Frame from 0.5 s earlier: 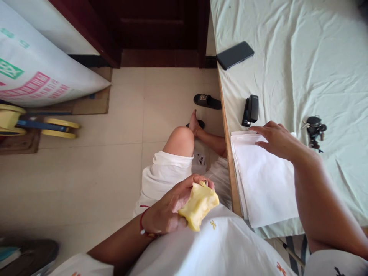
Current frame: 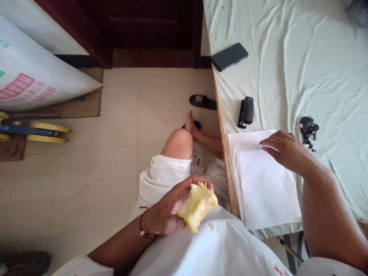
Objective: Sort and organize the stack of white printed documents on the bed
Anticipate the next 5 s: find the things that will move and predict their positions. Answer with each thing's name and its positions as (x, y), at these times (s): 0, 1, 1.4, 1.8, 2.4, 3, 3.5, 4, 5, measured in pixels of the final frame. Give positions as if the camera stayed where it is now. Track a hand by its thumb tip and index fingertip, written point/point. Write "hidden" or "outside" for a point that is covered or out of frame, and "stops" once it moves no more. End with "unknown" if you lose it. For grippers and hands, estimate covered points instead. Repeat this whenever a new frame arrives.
partly eaten yellow apple: (197, 206) (164, 209) (162, 198) (156, 195) (161, 180) (155, 175) (158, 161) (167, 165) (141, 158)
stack of white printed documents: (263, 181) (243, 171) (246, 169) (243, 166) (244, 164) (242, 161) (242, 161) (237, 160) (235, 156)
blank white sheet with torn edge: (268, 184) (280, 164) (296, 169) (313, 184) (313, 184) (313, 184) (313, 184) (313, 184) hidden
left hand: (191, 194)/(203, 191) (158, 194)/(177, 206) (153, 187)/(174, 196) (145, 189)/(166, 192) (149, 174)/(168, 178) (136, 168)/(165, 176) (142, 155)/(167, 163) (153, 154)/(174, 168) (133, 150)/(146, 158)
right hand: (264, 145)/(257, 145) (268, 163)/(271, 148) (279, 164)/(288, 150) (255, 177)/(254, 161) (250, 177)/(262, 161) (248, 178)/(258, 164) (250, 177)/(265, 163) (250, 184)/(258, 169) unknown

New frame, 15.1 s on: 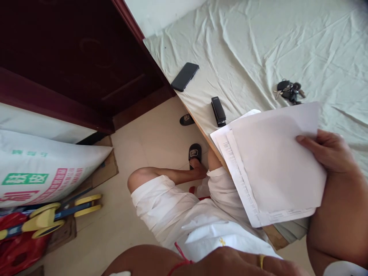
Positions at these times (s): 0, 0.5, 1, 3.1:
partly eaten yellow apple: hidden hidden (226, 234) (200, 226)
stack of white printed documents: (236, 167) (236, 167) (236, 167) (255, 172)
right hand: (296, 140)/(294, 137) (290, 141)/(290, 141) (287, 142)/(287, 142) (287, 140)/(289, 140)

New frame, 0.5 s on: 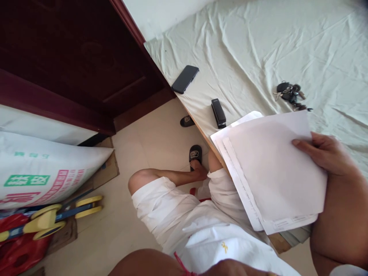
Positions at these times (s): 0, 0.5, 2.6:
partly eaten yellow apple: hidden (227, 238) (200, 228)
stack of white printed documents: (235, 169) (235, 169) (256, 174)

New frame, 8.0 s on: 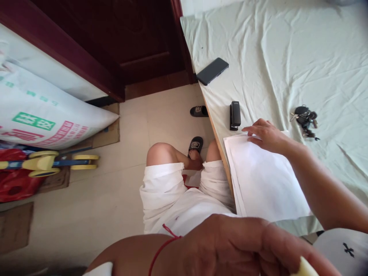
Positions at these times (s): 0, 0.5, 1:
right hand: (248, 137)/(240, 132) (247, 141)/(242, 131) (248, 147)/(247, 141)

